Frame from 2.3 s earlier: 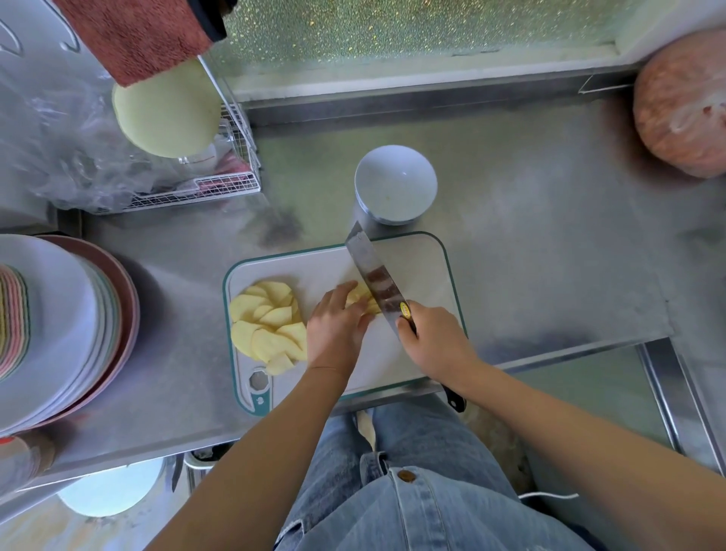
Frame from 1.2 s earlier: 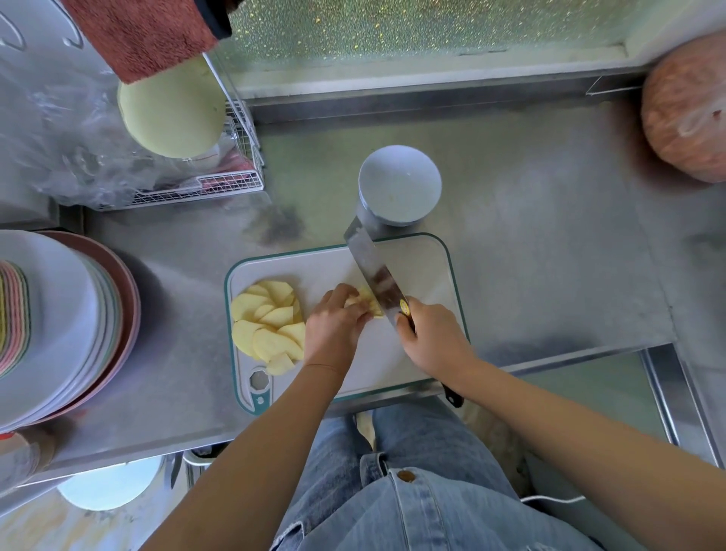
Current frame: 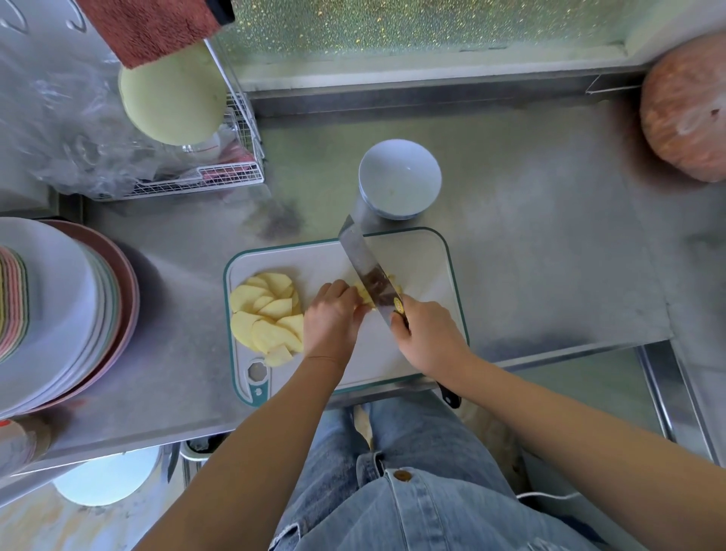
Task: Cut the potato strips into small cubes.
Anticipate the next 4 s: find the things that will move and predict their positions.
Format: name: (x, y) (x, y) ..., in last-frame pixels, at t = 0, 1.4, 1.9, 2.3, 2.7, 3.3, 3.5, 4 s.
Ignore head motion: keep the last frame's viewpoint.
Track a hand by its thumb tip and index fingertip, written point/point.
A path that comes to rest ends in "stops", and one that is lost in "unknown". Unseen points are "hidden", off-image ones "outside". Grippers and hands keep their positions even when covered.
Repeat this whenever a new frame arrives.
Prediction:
cleaver with black handle: (383, 295) (374, 297) (369, 297) (369, 300) (362, 302) (366, 299) (364, 304) (365, 298)
left hand: (361, 313)/(353, 311) (348, 321)/(343, 304) (348, 320)/(345, 306) (344, 318)/(339, 305) (340, 312)/(342, 309) (341, 325)/(335, 315) (343, 322)/(338, 316) (343, 313)/(338, 309)
right hand: (394, 311)/(401, 318) (387, 312)/(394, 321) (378, 312)/(388, 321) (380, 315)/(389, 325) (372, 318)/(377, 325) (376, 316)/(387, 327) (375, 317)/(382, 326) (372, 311)/(386, 328)

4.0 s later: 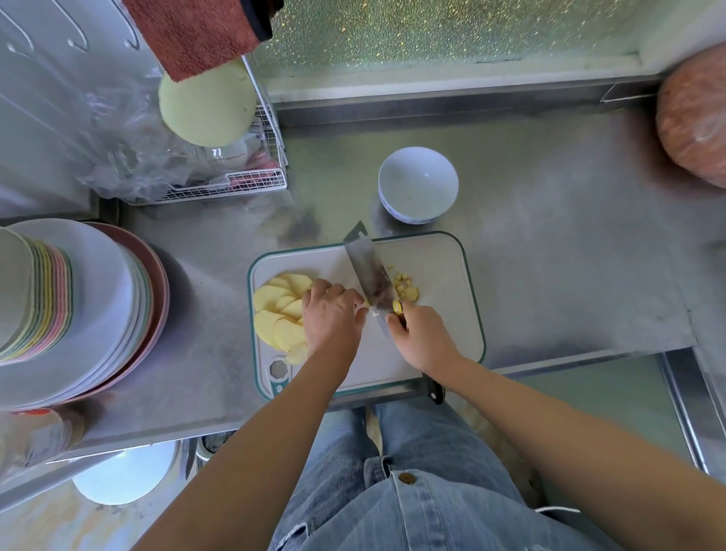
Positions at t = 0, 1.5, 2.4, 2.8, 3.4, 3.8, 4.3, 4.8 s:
cleaver with black handle: (383, 299) (466, 303) (437, 274) (416, 291) (404, 299) (410, 303) (411, 309) (414, 313)
bunch of potato strips and cubes: (404, 290) (430, 280) (446, 276) (438, 277) (435, 281) (437, 275) (432, 268) (431, 265)
left hand: (361, 314)/(356, 310) (396, 306)/(397, 285) (435, 281)/(442, 296) (407, 298)/(418, 315) (387, 298)/(402, 304) (386, 296)/(402, 306) (394, 294)/(409, 312) (397, 300)/(409, 316)
right hand: (390, 312)/(404, 329) (465, 315)/(475, 341) (450, 315)/(456, 301) (445, 327)/(422, 294) (438, 310)/(412, 289) (449, 292)/(437, 266) (435, 296)/(410, 267) (430, 283)/(419, 258)

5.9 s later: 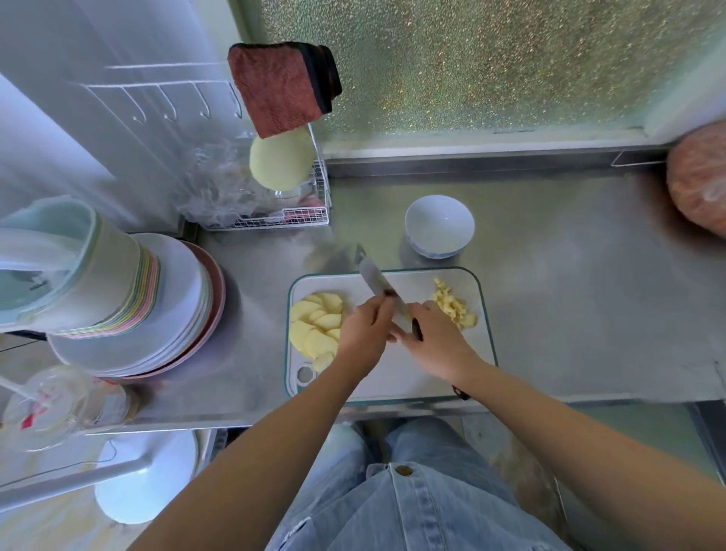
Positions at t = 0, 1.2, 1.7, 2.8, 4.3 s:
cleaver with black handle: (398, 311) (400, 330) (402, 329) (403, 331) (438, 334)
small stack of potato slices: (340, 344) (340, 344) (340, 344) (345, 345) (390, 333)
left hand: (390, 301)/(398, 306) (316, 311)/(319, 307) (315, 361)/(317, 339) (340, 341)/(337, 321) (399, 340)/(375, 316)
right hand: (398, 329)/(397, 323) (417, 341)/(423, 348) (415, 336)/(422, 349) (420, 340)/(425, 350) (455, 347)/(445, 338)

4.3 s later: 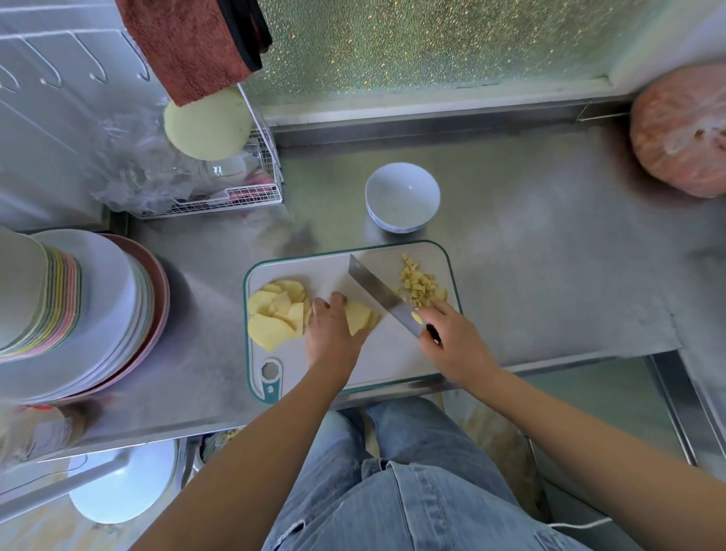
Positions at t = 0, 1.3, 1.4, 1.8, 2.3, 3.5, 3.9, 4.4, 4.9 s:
cleaver with black handle: (407, 316) (395, 318) (394, 318) (392, 320) (387, 320) (385, 313) (390, 320) (381, 315) (387, 322)
left hand: (368, 324)/(341, 301) (362, 326)/(348, 311) (361, 320)/(349, 308) (360, 321)/(353, 308) (359, 321)/(353, 309) stops
right hand: (425, 328)/(415, 318) (406, 330)/(409, 330) (405, 331)/(406, 328) (406, 331)/(405, 327) (396, 337)/(399, 335) (394, 328)/(402, 332) (404, 333)/(409, 334) (391, 333)/(395, 334) (402, 334)/(409, 336)

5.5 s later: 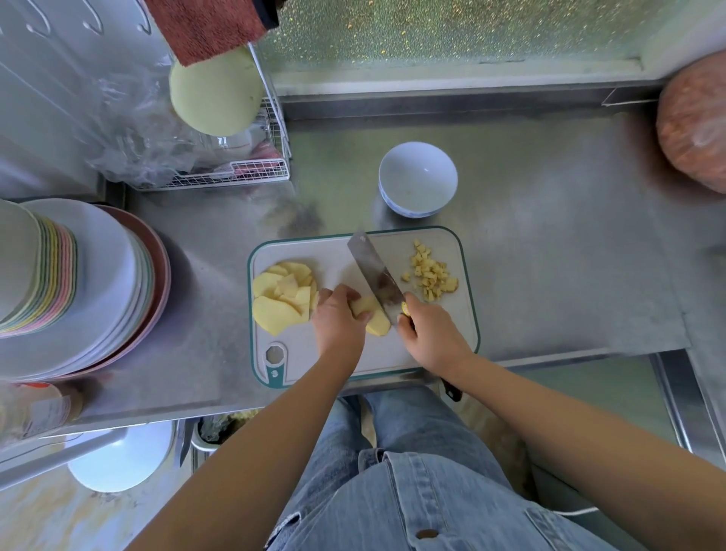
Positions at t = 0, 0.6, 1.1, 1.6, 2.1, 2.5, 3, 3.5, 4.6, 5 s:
cleaver with black handle: (394, 300) (390, 312) (403, 313) (388, 316) (393, 309) (391, 316) (390, 313) (389, 319) (385, 323) (379, 319)
left hand: (369, 310)/(357, 296) (359, 311)/(355, 315) (359, 310)/(356, 316) (359, 311)/(355, 318) (360, 312)/(358, 319) (360, 311)/(361, 322) (360, 313)/(360, 322) (356, 315)/(362, 327) (354, 317)/(361, 326) (351, 319)/(361, 328)
right hand: (402, 315)/(408, 318) (401, 327)/(405, 326) (415, 324)/(431, 330) (401, 330)/(409, 331) (402, 321)/(412, 325) (404, 327)/(414, 329) (401, 328)/(412, 333) (403, 332)/(413, 334) (398, 337)/(407, 340) (389, 332)/(392, 332)

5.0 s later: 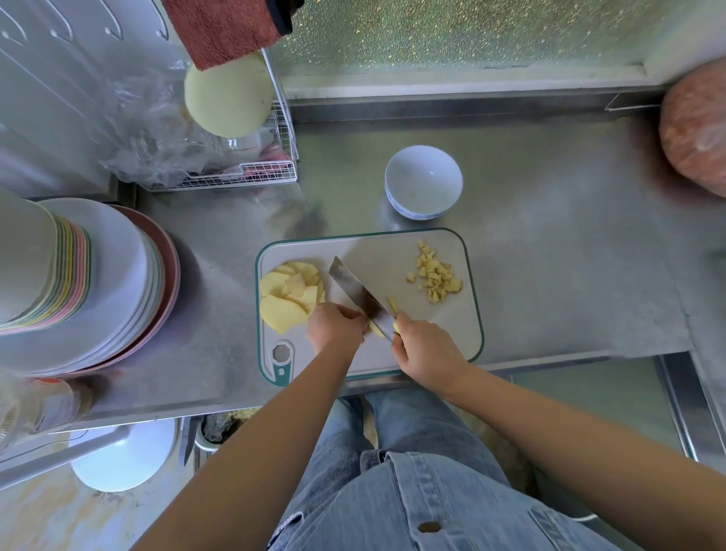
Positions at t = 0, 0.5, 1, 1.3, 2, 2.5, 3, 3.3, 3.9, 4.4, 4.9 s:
cleaver with black handle: (385, 319) (420, 292) (439, 300) (412, 293) (362, 322) (342, 329) (399, 270) (429, 280) (422, 285) (424, 289) (420, 293)
small stack of potato slices: (375, 324) (390, 315) (392, 314) (382, 310) (356, 302) (350, 295) (373, 299) (379, 306) (382, 300) (387, 304) (370, 303)
left hand: (356, 318)/(367, 328) (378, 313)/(382, 319) (385, 311)/(389, 300) (363, 257)/(366, 283) (314, 293)/(336, 303) (276, 294)/(294, 318) (343, 237)/(355, 252) (380, 317)/(375, 278) (370, 319)/(367, 292) (381, 323)/(377, 312) (368, 316)/(364, 274)
right hand: (394, 332)/(398, 331) (429, 307)/(446, 318) (446, 312)/(464, 323) (433, 312)/(442, 314) (371, 311)/(370, 312) (358, 296)/(361, 295) (417, 289)/(410, 280) (445, 300)/(455, 304) (437, 304)/(452, 309) (439, 310)/(453, 315) (436, 315)/(450, 320)

